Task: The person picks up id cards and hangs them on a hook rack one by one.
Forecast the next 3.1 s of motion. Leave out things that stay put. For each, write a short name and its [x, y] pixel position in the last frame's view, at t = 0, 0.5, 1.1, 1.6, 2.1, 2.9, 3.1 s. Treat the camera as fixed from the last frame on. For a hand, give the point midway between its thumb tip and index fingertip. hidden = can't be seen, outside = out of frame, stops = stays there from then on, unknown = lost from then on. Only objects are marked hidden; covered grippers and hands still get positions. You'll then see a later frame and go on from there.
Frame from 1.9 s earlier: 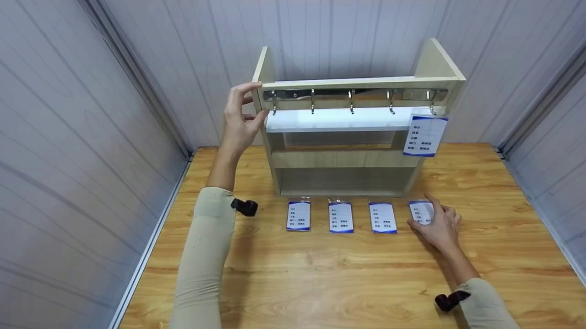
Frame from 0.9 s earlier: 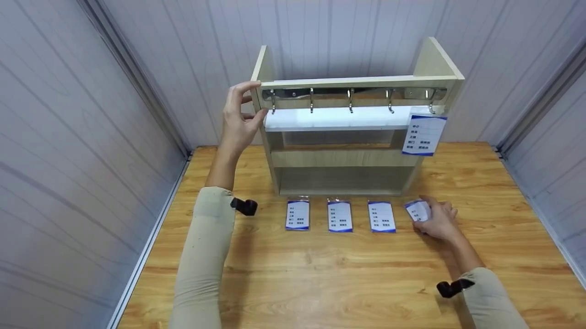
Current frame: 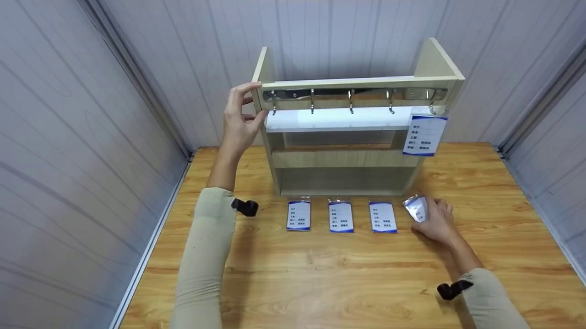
white and blue ID card: [418, 210] [420, 207] [421, 205] [423, 205] [419, 203] [418, 198] [417, 196]
right hand: [413, 207] [415, 204] [418, 203] [421, 202] [415, 200] [414, 192] [413, 189]

